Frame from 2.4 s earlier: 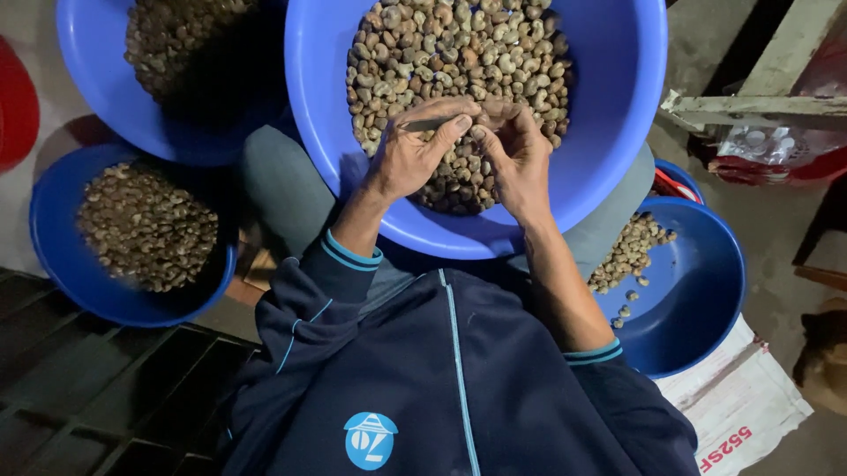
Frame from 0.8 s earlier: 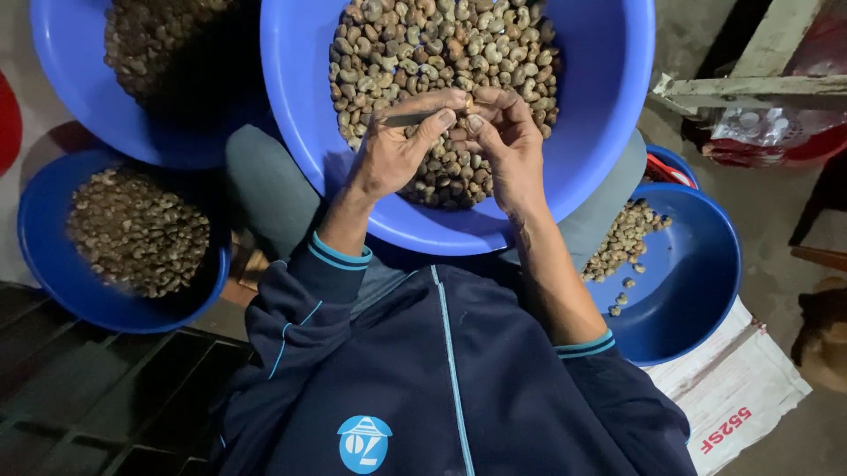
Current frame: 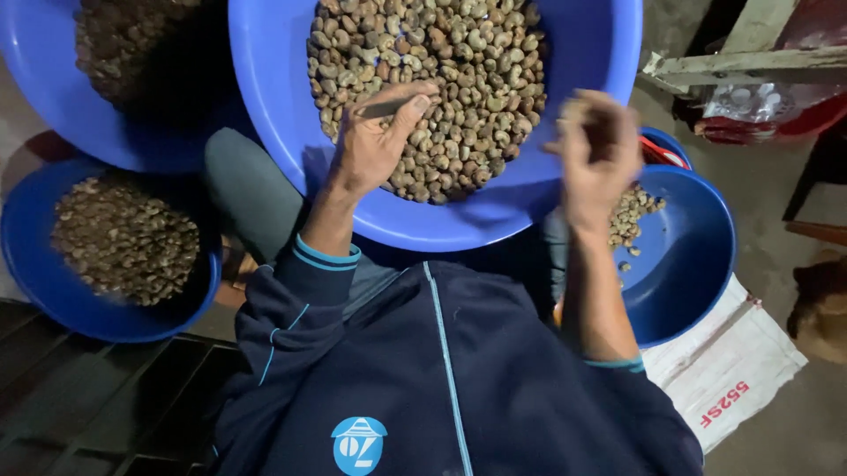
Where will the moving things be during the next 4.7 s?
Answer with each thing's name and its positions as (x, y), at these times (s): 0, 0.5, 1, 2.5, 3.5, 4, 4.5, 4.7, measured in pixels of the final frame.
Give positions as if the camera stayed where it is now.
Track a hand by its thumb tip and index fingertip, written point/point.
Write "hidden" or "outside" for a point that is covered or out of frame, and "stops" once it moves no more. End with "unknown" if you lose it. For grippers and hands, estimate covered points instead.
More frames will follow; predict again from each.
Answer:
cashew nut: hidden hidden hidden (439, 89) (439, 92) (675, 169) hidden hidden
right hand: (567, 115)/(582, 97) (623, 230)/(630, 225) (627, 123)/(645, 101) (438, 105)/(438, 78) (439, 105)/(443, 80) (669, 170)/(681, 164) (660, 205)/(679, 192) (657, 126)/(679, 105)

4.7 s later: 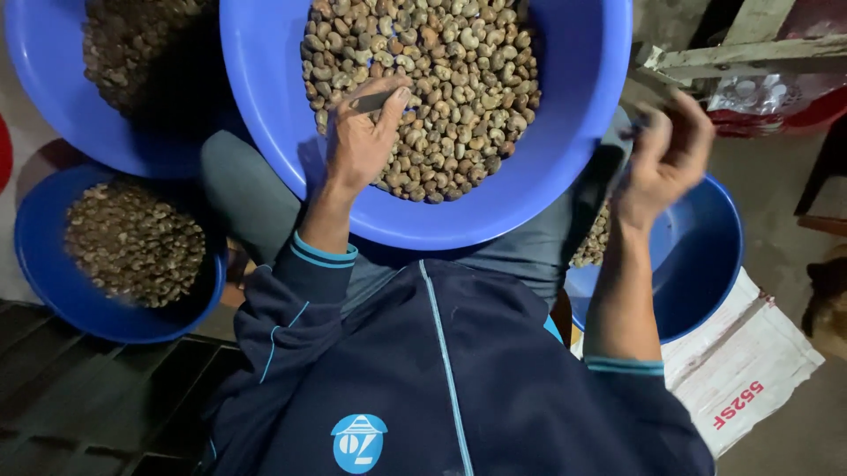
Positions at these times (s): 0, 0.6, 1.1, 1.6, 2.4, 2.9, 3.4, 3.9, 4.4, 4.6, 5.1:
cashew nut: hidden hidden (439, 77) (433, 83) (429, 94) (428, 90) (428, 92) (436, 89) (437, 86) (434, 90) (432, 92)
left hand: (403, 95)/(408, 82) (408, 101)/(413, 92) (408, 93)/(412, 76) (419, 100)/(427, 83) (414, 98)/(418, 81) (409, 100)/(415, 77) (413, 100)/(422, 87) (417, 110)/(426, 89) (416, 109)/(422, 88) (414, 103)/(420, 81) (413, 104)/(419, 78)
right hand: (647, 115)/(668, 93) (466, 82)/(457, 55) (442, 91)/(439, 79) (440, 99)/(434, 67) (429, 111)/(429, 76) (426, 108)/(430, 75) (425, 108)/(427, 77) (441, 101)/(428, 72) (442, 101)/(434, 70) (437, 106)/(435, 71) (436, 107)/(436, 70)

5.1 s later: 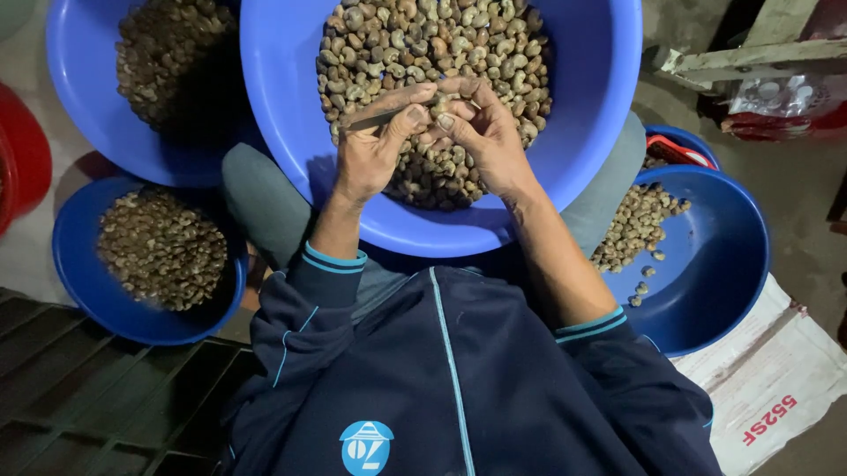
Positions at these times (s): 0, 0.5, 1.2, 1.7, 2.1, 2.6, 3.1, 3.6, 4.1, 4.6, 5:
small dark peeling knife: (373, 122) (376, 124) (318, 119) (251, 226) (248, 154) (234, 164) (275, 146) (370, 107) (371, 109) (374, 113) (374, 118)
cashew nut: (439, 106) (442, 107) (710, 159) hidden hidden hidden hidden hidden hidden hidden hidden
left hand: (420, 119)/(425, 94) (422, 122)/(430, 105) (364, 106)/(371, 89) (273, 209)/(292, 191) (260, 140)/(275, 112) (265, 142)/(278, 116) (315, 122)/(319, 95) (411, 99)/(419, 83) (413, 104)/(421, 89) (417, 107)/(425, 93) (417, 111)/(425, 94)
right hand: (444, 120)/(443, 85) (445, 122)/(444, 87) (701, 163)/(716, 153) (638, 241)/(642, 242) (714, 152)/(760, 134) (483, 117)/(482, 93) (440, 106)/(436, 87) (444, 101)/(436, 82) (434, 116)/(436, 88) stops

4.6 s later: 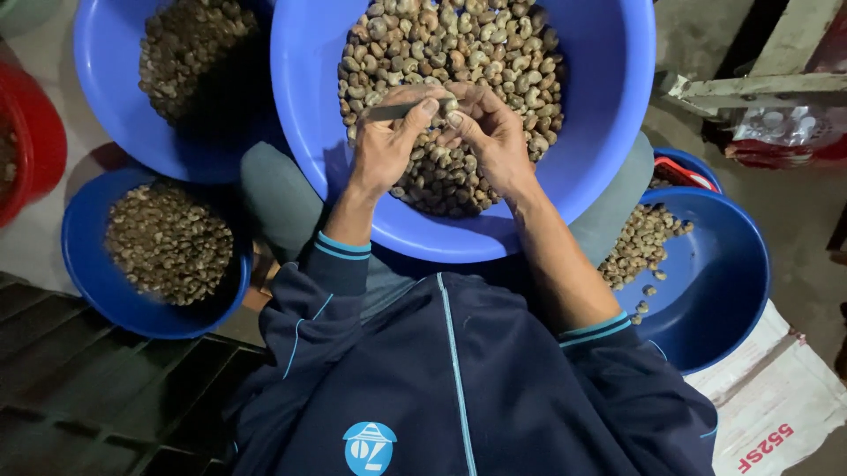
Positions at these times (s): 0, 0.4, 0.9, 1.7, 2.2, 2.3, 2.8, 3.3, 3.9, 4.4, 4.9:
cashew nut: (449, 106) (450, 101) (448, 108) (450, 113) (461, 107) (492, 101) hidden hidden hidden hidden hidden
left hand: (433, 109)/(441, 95) (433, 112)/(441, 96) (431, 111)/(440, 94) (439, 112)/(449, 104) (429, 111)/(436, 96) (421, 105)/(426, 92) (416, 109)/(419, 94) (418, 113)/(423, 98) (418, 113)/(421, 104) (419, 112)/(422, 101) (424, 111)/(431, 95)
right hand: (451, 120)/(450, 89) (453, 119)/(449, 88) (445, 124)/(455, 96) (444, 120)/(458, 102) (453, 120)/(468, 93) (482, 113)/(501, 88) (649, 223)/(648, 227) (672, 163)/(688, 145) (476, 136)/(461, 110) (460, 139)/(468, 118) (446, 116)/(438, 103)

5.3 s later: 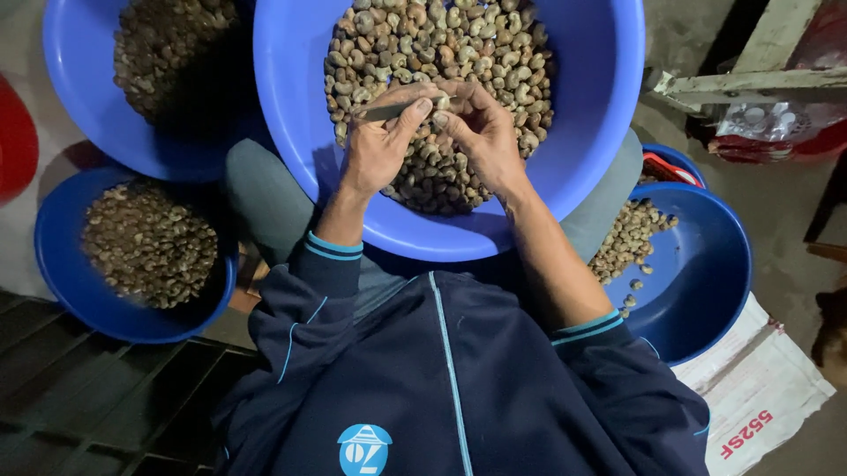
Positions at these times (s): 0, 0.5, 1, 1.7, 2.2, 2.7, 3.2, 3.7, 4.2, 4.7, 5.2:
cashew nut: (442, 103) (442, 102) (444, 99) (444, 98) (444, 99) (442, 98) (442, 100) (443, 99) (445, 100) (447, 107) (599, 123)
right hand: (440, 118)/(440, 90) (439, 117)/(443, 86) (440, 116)/(444, 85) (443, 117)/(446, 86) (443, 117)/(444, 85) (445, 117)/(445, 86) (439, 119)/(445, 87) (442, 114)/(443, 82) (441, 115)/(455, 68) (434, 119)/(444, 88) (575, 133)/(603, 108)

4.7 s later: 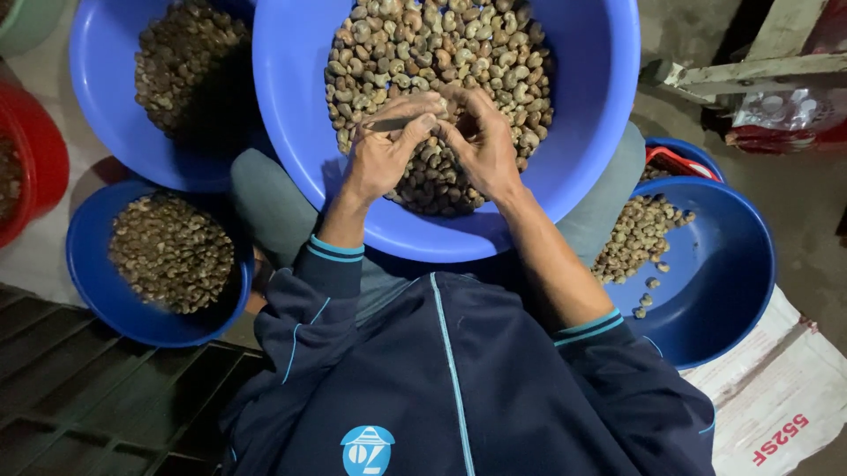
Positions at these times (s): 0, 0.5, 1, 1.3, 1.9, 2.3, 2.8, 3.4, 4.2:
cashew nut: (445, 110) (598, 119) hidden hidden hidden hidden hidden hidden hidden
left hand: (430, 122)/(438, 107) (415, 107)/(422, 96) (421, 109)/(424, 105) (424, 112)/(429, 109) (429, 117)/(430, 107) (424, 118)/(426, 104) (425, 118)/(429, 109) (412, 116)/(419, 96) (419, 115)/(424, 96)
right hand: (433, 123)/(441, 92) (574, 130)/(601, 103) (672, 233)/(685, 233) (653, 302)/(640, 279) (592, 459)/(562, 463) outside outside (498, 114)/(496, 85) (446, 117)/(445, 102)

